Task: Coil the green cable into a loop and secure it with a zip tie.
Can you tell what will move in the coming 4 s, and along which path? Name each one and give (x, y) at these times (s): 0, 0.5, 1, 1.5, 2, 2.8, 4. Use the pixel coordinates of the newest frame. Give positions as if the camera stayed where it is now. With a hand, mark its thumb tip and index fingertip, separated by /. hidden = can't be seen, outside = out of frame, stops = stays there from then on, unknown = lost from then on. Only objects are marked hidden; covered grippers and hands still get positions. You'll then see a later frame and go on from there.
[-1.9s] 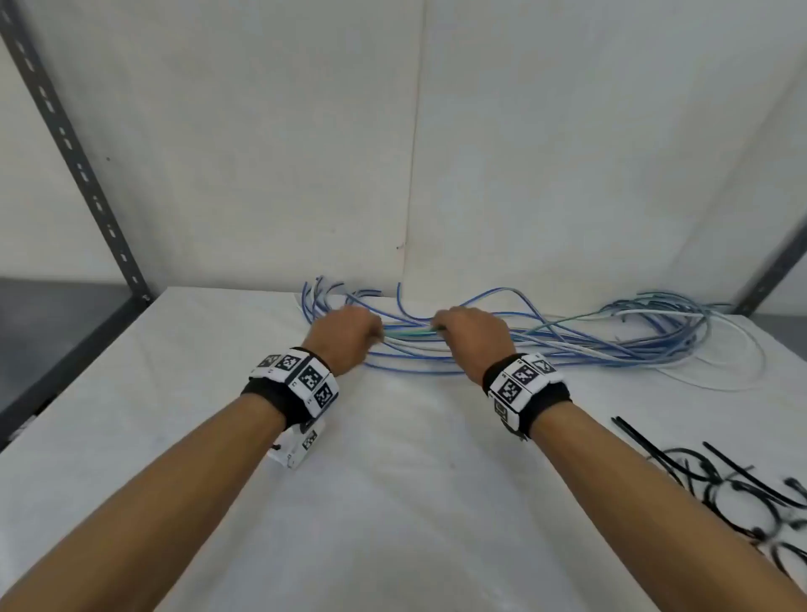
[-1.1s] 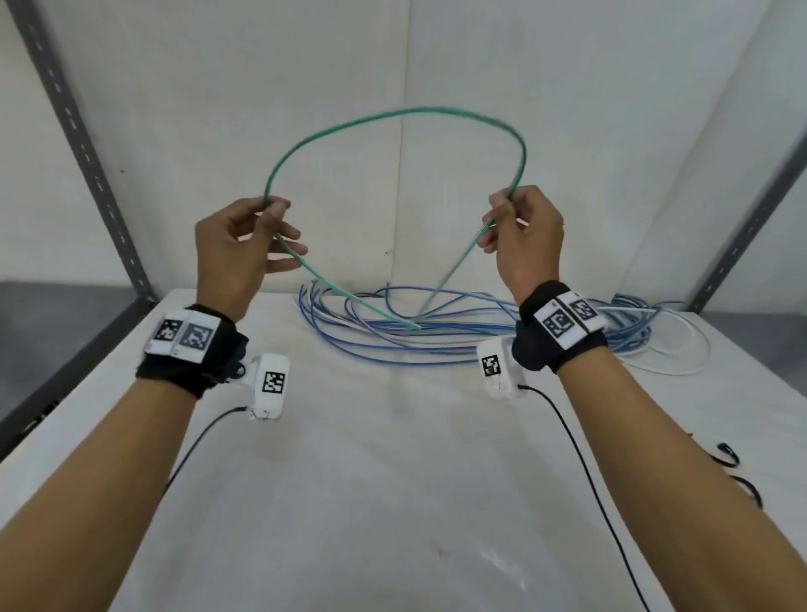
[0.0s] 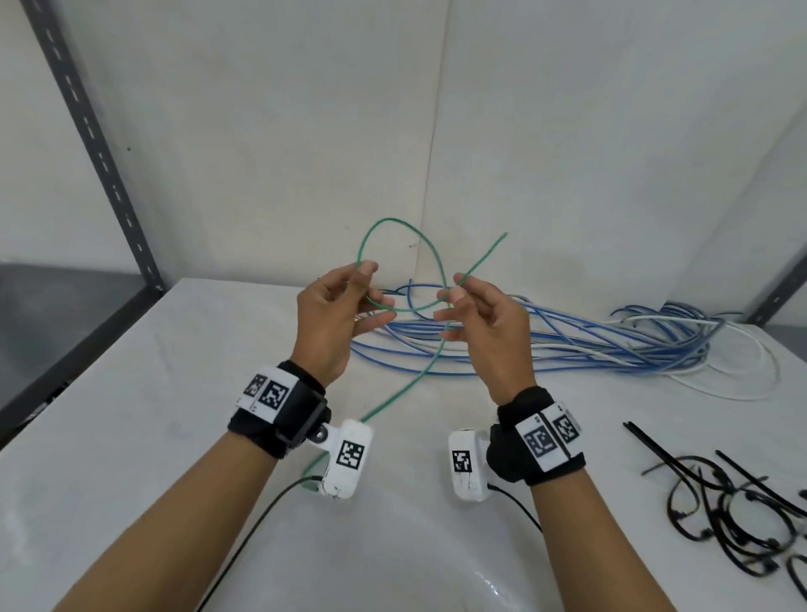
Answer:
green cable: (422, 240) (436, 239) (417, 311) (408, 327) (410, 328) (424, 327) (417, 309)
left hand: (371, 270)/(382, 275) (370, 280)/(380, 276) (397, 328)/(404, 323) (388, 333)/(392, 328) (396, 330)/(396, 309) (406, 337)/(409, 326) (373, 272)/(401, 285)
right hand: (459, 293)/(458, 278) (460, 304)/(439, 289) (447, 302)/(438, 263) (430, 308)/(425, 301) (433, 314)/(428, 313) (444, 294)/(441, 294) (443, 292)/(433, 281)

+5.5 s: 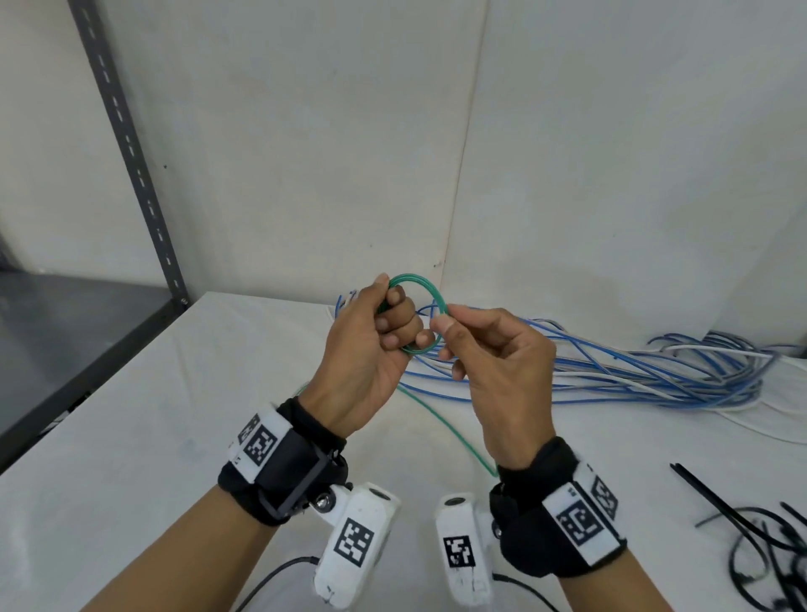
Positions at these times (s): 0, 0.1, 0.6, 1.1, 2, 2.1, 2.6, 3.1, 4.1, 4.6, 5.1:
green cable: (417, 309) (421, 312) (433, 339) (426, 348) (429, 355) (431, 364) (436, 339) (418, 313) (417, 355) (397, 314) (433, 353)
left hand: (388, 278)/(394, 305) (398, 287)/(406, 312) (406, 289)/(404, 327) (409, 300)/(416, 337) (419, 303)/(412, 350) (423, 314)/(419, 362) (421, 298)/(423, 336) (398, 274)/(410, 321) (407, 291)/(398, 340) (362, 258)/(365, 300) (426, 304)/(415, 343)
right hand: (445, 322)/(448, 315) (457, 320)/(457, 314) (468, 324)/(467, 321) (448, 340)/(440, 323) (443, 340)/(432, 322) (442, 346)/(429, 331) (466, 319)/(469, 319) (451, 328)/(455, 316) (444, 341)/(442, 332) (420, 335)/(435, 331) (456, 339)/(465, 333)

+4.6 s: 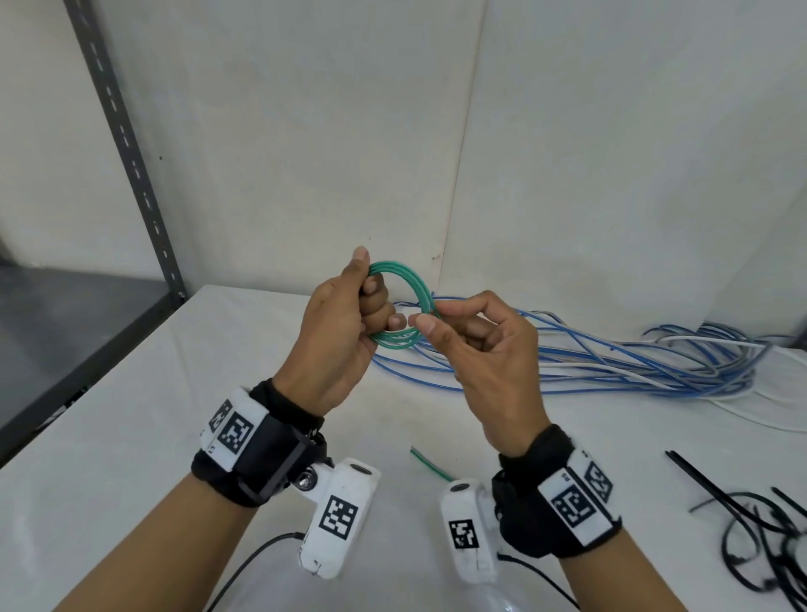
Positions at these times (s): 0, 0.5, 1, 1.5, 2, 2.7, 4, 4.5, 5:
green cable: (400, 304) (436, 343) (420, 298) (428, 348) (422, 303) (419, 355) (408, 307) (426, 334) (410, 301)
left hand: (364, 249)/(368, 290) (429, 294)/(418, 333) (387, 255)/(401, 291) (422, 298)/(408, 335) (396, 262)/(401, 301) (415, 321)/(418, 350) (378, 248)/(381, 294) (407, 272)/(404, 318) (376, 252)/(393, 293)
right hand: (422, 325)/(437, 321) (459, 329)/(467, 323) (450, 310)/(459, 307) (455, 320)/(451, 314) (453, 307)/(460, 303) (446, 330)/(447, 325) (432, 319)/(447, 317) (470, 308)/(465, 302) (441, 317)/(449, 312)

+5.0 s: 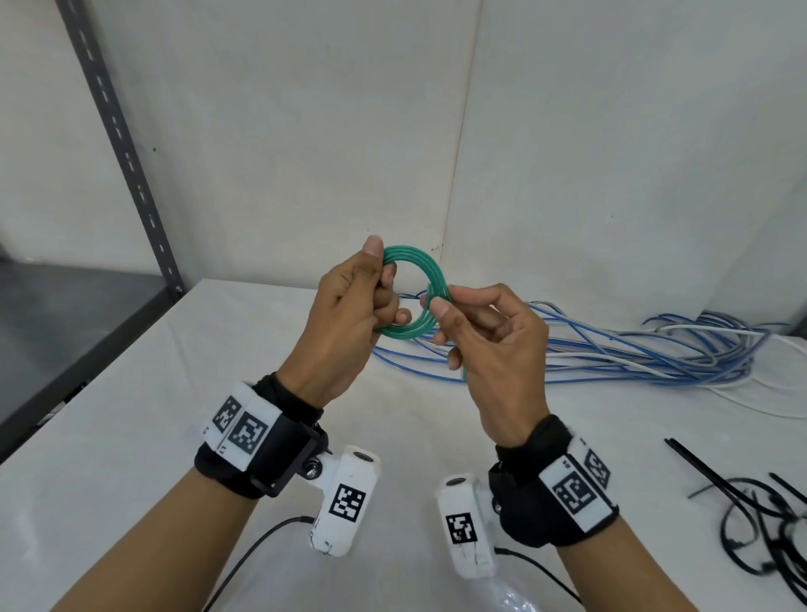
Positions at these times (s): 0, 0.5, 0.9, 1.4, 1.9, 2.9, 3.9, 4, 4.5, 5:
green cable: (410, 291) (416, 344) (415, 309) (418, 362) (421, 329) (408, 341) (508, 417) (513, 421) (503, 409) (470, 391)
black zip tie: hidden hidden hidden hidden hidden hidden (684, 451) (685, 453) (708, 419) (514, 370)
left hand: (375, 242)/(392, 283) (414, 318)/(418, 322) (402, 280)/(411, 280) (421, 356)/(422, 345) (411, 309)/(412, 307) (401, 278)/(402, 299) (501, 368)/(502, 401) (504, 371)/(506, 405) (495, 358)/(498, 388) (463, 345)/(464, 371)
right hand: (441, 307)/(450, 302) (451, 328)/(456, 322) (445, 303)/(456, 293) (433, 348)/(435, 341) (450, 317)/(456, 300) (421, 336)/(442, 325) (687, 425)/(703, 410) (696, 441)/(707, 429) (700, 413)/(733, 386) (508, 327)/(513, 330)

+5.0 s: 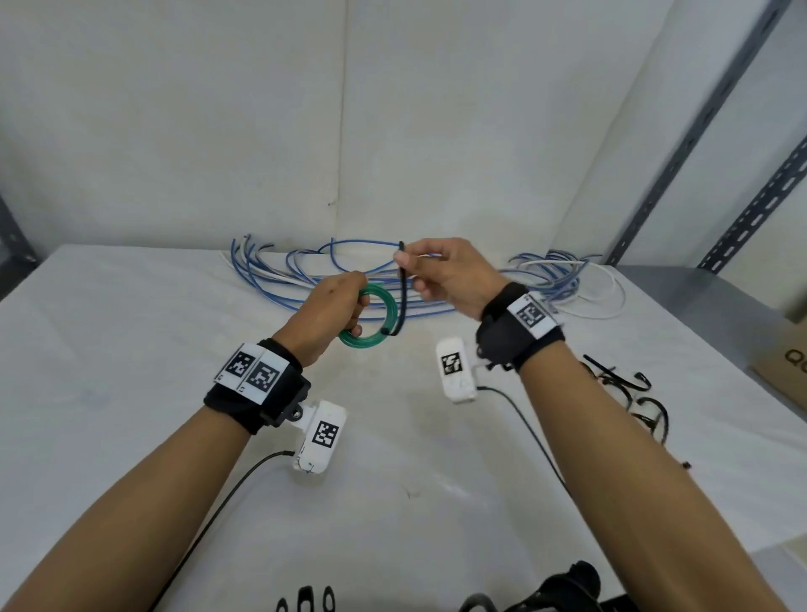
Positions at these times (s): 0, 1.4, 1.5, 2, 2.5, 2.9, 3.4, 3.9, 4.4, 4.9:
green cable: (369, 315) (311, 269) (311, 270) (311, 268) (317, 277) (336, 296) (335, 303) (327, 307) (318, 309) (285, 282)
black zip tie: (403, 294) (329, 247) (329, 249) (332, 248) (332, 253) (345, 250) (347, 243) (339, 249) (337, 254) (292, 221)
left hand: (360, 278)/(363, 299) (310, 229)/(316, 240) (311, 233)/(316, 243) (313, 235)/(323, 237) (316, 239)/(319, 251) (331, 255)/(330, 275) (344, 257)/(330, 284) (334, 264)/(321, 287) (331, 270)/(315, 294) (275, 233)/(303, 264)
right hand: (396, 259)/(400, 262) (338, 248)/(329, 252) (338, 250)/(329, 255) (339, 243)/(331, 252) (330, 225)/(326, 227) (347, 211)/(346, 214) (355, 207)/(349, 208) (350, 216)/(347, 217) (347, 224)/(342, 223) (290, 195)/(297, 189)

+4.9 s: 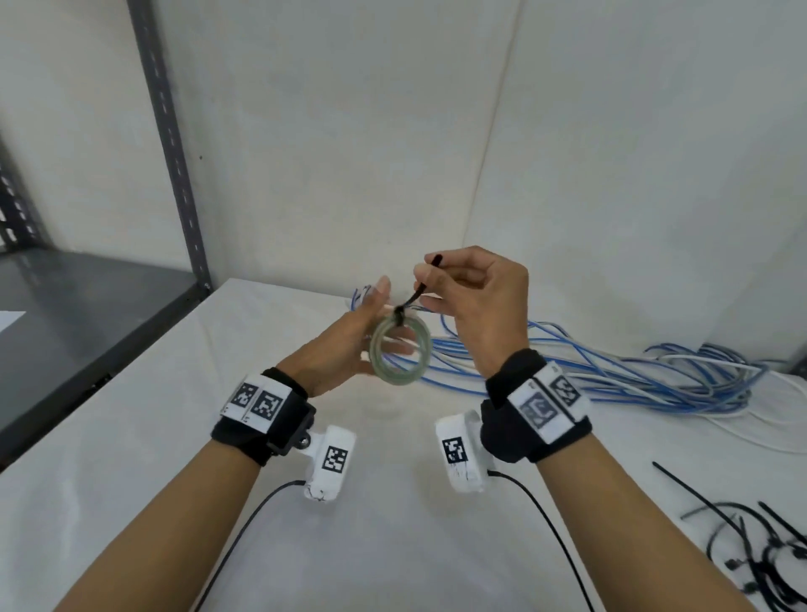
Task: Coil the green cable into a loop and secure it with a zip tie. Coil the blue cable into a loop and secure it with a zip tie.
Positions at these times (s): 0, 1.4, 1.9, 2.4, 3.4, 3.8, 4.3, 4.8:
green cable: (400, 348) (263, 347) stops
black zip tie: (417, 291) (277, 315) stops
blue cable: hidden hidden hidden (519, 317) (555, 188) (592, 218) (547, 160) (432, 169)
left hand: (400, 301)/(419, 332) (236, 343)/(241, 330) (341, 353)/(338, 356) (422, 318)/(412, 286) (513, 305)/(506, 309) (524, 346)/(511, 351) (534, 278)/(531, 283) (447, 199)/(460, 211)
right hand: (421, 269)/(429, 263) (275, 358)/(301, 346) (428, 343)/(432, 336) (461, 314)/(442, 312) (558, 267)/(562, 292) (610, 231)/(610, 249) (556, 285)/(552, 282) (554, 365)/(556, 367)

